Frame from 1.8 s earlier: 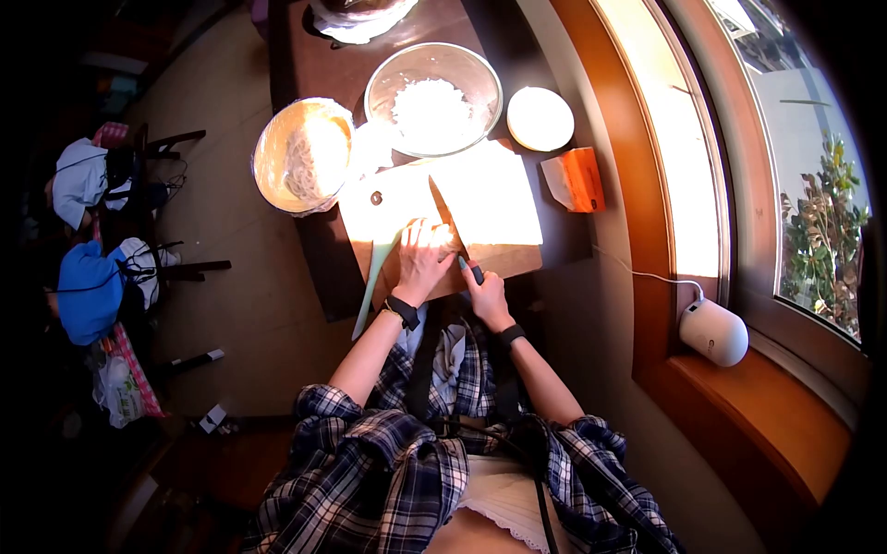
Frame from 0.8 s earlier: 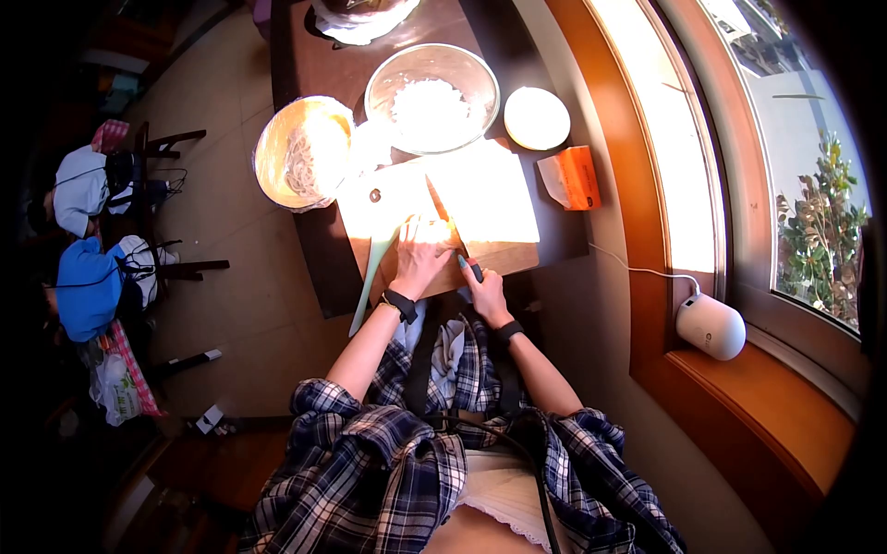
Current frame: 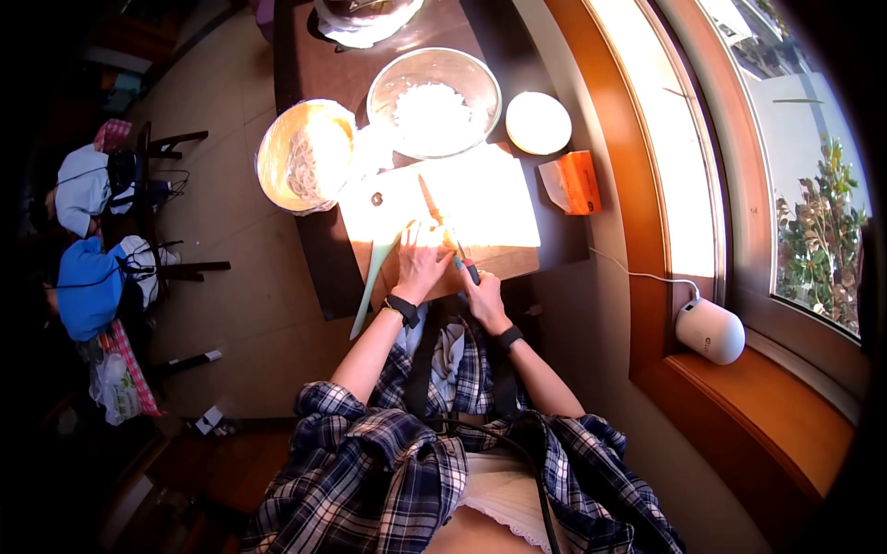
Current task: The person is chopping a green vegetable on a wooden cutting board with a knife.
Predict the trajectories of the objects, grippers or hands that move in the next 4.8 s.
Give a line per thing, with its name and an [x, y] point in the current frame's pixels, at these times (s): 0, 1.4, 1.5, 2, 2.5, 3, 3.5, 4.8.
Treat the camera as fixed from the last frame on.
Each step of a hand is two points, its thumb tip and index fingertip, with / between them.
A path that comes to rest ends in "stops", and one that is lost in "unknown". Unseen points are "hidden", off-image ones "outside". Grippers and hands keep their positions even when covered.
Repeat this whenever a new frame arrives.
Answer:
kitchen knife with black and red handle: [446, 229] [445, 233] [448, 231] [445, 232] [445, 235] [481, 229] [460, 241] [468, 257]
mint green spatula: [376, 265] [376, 265] [376, 265] [376, 265] [376, 265] [376, 265] [376, 265] [416, 285]
left hand: [450, 251]/[441, 225] [448, 253]/[438, 224] [447, 253]/[438, 224] [445, 252]/[438, 223] [447, 251]/[435, 224] [459, 258]/[440, 251] [425, 255]/[416, 237] [416, 280]/[424, 297]
right hand: [460, 263]/[471, 287] [455, 266]/[467, 288] [455, 267]/[466, 287] [455, 267]/[467, 287] [461, 268]/[474, 288] [489, 251]/[488, 280] [482, 267]/[505, 276] [486, 283]/[512, 284]

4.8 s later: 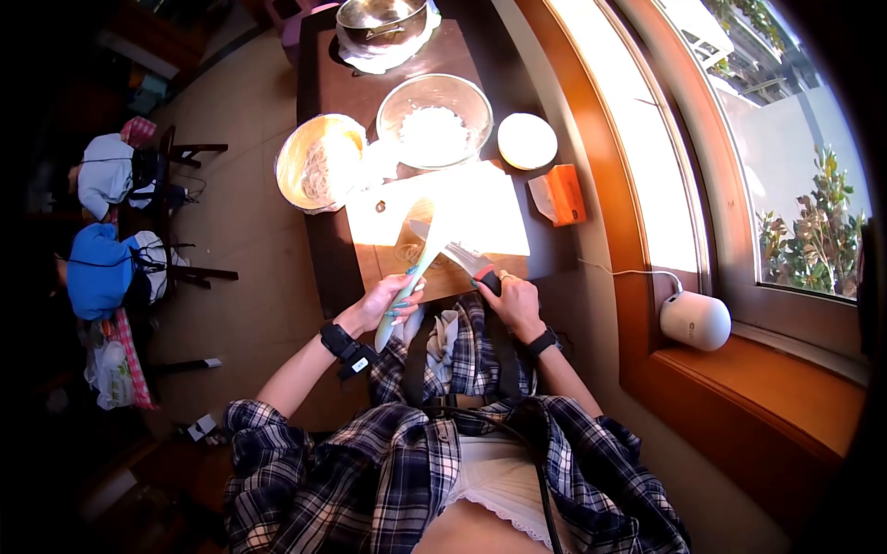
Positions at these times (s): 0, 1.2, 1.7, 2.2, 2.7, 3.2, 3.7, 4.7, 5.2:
kitchen knife with black and red handle: [462, 258] [481, 273] [507, 268] [484, 274] [503, 283] [511, 281] [511, 281] [496, 275] [490, 277]
mint green spatula: [413, 277] [415, 265] [401, 263] [393, 276] [397, 283] [406, 289] [406, 291] [401, 278] [404, 281]
sliced pale vegetable: [428, 245] [428, 245] [428, 245] [428, 245] [440, 251] [441, 251] [445, 250] [445, 250] [459, 248]
left hand: [412, 268]/[419, 285] [418, 262]/[411, 280] [407, 256]/[405, 273] [397, 277]/[401, 292] [398, 290]/[399, 302] [406, 298]/[408, 305] [407, 299]/[409, 304] [404, 290]/[403, 295] [407, 295]/[405, 297]
right hand: [478, 281]/[503, 284] [496, 299]/[520, 299] [525, 299]/[524, 313] [499, 295]/[508, 305] [530, 308]/[541, 319] [541, 302]/[556, 310] [537, 298]/[557, 309] [510, 297]/[521, 321] [510, 296]/[524, 312]

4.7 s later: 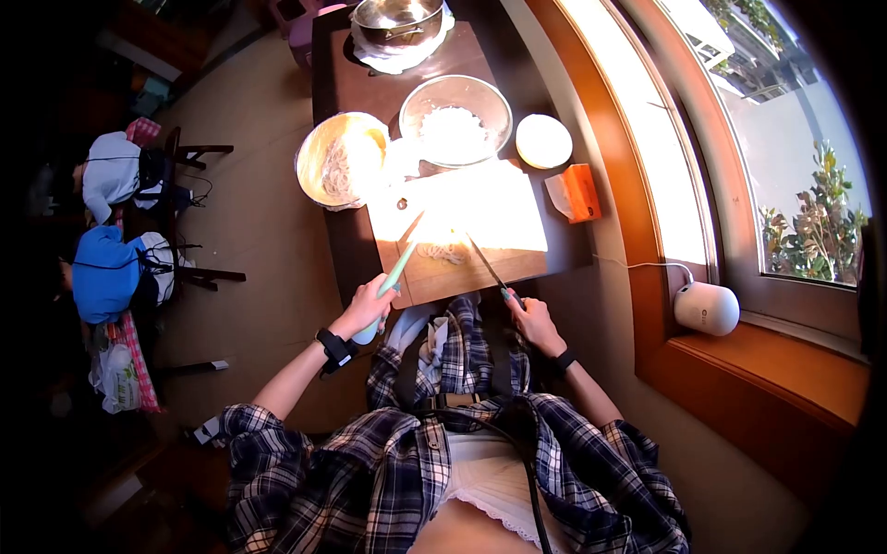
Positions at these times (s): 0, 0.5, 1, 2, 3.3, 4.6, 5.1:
kitchen knife with black and red handle: [492, 271] [485, 273] [494, 269] [516, 277] [471, 257] stops
mint green spatula: [394, 274] [396, 279] [399, 277] [413, 266] [396, 278] [389, 283] [387, 285]
sliced pale vegetable: [443, 245] [454, 245] [454, 244] [460, 250] [455, 260] stops
left hand: [396, 286]/[395, 291] [399, 291]/[398, 294] [402, 288]/[402, 292] [411, 274]/[406, 280] [396, 289]/[392, 296] [389, 293]/[386, 299] [390, 295]/[387, 301]
right hand: [506, 294]/[518, 319] [506, 293]/[521, 309] [507, 289]/[522, 306] [522, 295]/[524, 317] [485, 284]/[491, 302] [492, 281]/[501, 299] [489, 280]/[498, 298]

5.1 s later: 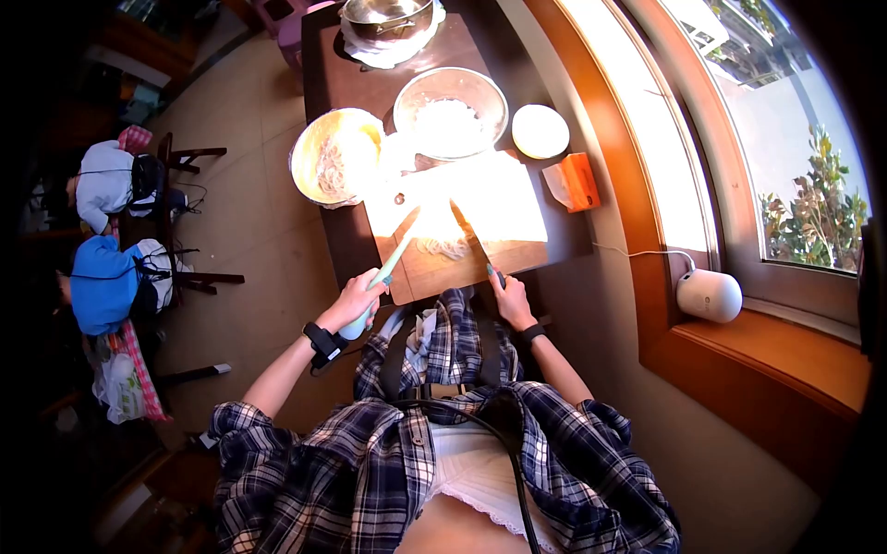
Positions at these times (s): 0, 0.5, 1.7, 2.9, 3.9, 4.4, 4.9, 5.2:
kitchen knife with black and red handle: [477, 244] [482, 243] [471, 240] [482, 237] [489, 229] stops
mint green spatula: [384, 271] [385, 274] [391, 271] [396, 269] [408, 271] [412, 271] [396, 270] [399, 270]
left hand: [387, 281]/[384, 288] [386, 281]/[385, 288] [391, 281]/[389, 289] [399, 279]/[396, 286] [410, 279]/[408, 285] [412, 280]/[410, 286] [399, 281]/[398, 288] [401, 282]/[400, 289]
right hand: [491, 269]/[501, 288] [498, 262]/[494, 277] [489, 261]/[499, 276] [498, 260]/[505, 286] [506, 255]/[518, 276] [507, 257]/[517, 278] [508, 255]/[527, 271] [512, 254]/[529, 273]

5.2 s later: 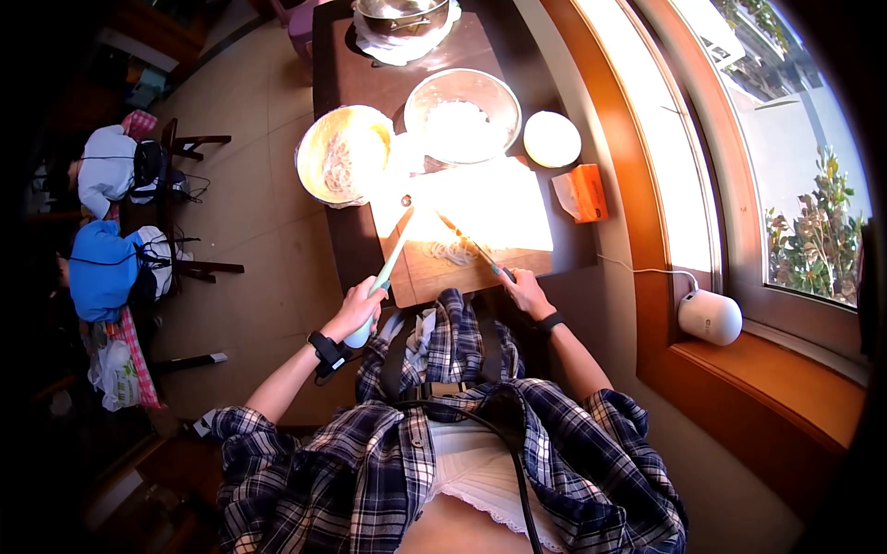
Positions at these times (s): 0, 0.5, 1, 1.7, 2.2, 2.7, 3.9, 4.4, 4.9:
kitchen knife with black and red handle: [475, 247] [481, 252] [479, 248] [488, 245] [500, 241] [484, 247] [481, 252] stops
mint green spatula: [383, 274] [389, 276] [392, 276] [396, 276] [400, 275] hidden [414, 262] [412, 264] [401, 264]
right hand: [497, 266]/[512, 287] [501, 268]/[514, 287] [498, 270]/[509, 285] [503, 270]/[513, 292] [515, 266]/[523, 287] [500, 273]/[510, 292] [487, 281]/[490, 300] [480, 280]/[482, 300] [485, 278]/[490, 301]

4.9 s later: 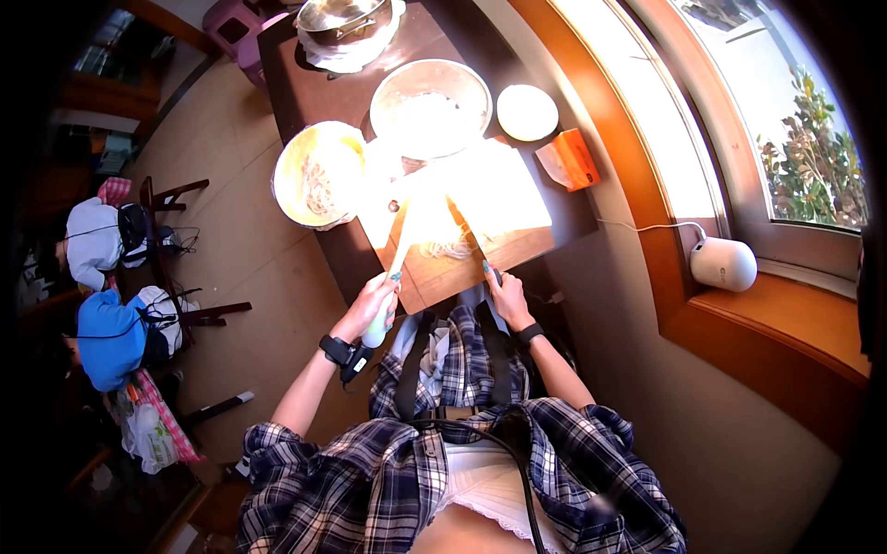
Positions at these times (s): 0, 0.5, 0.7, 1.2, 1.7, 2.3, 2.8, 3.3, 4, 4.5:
kitchen knife with black and red handle: [474, 241] [469, 242] [465, 241] [462, 248] [478, 244] [456, 253] [453, 247] [462, 245] stops
left hand: [397, 275]/[397, 287] [395, 274]/[396, 286] [392, 273]/[393, 286] [391, 275]/[393, 286] [389, 277]/[391, 286] [388, 281]/[388, 291] [386, 281]/[388, 292] [388, 288]/[389, 297] stops

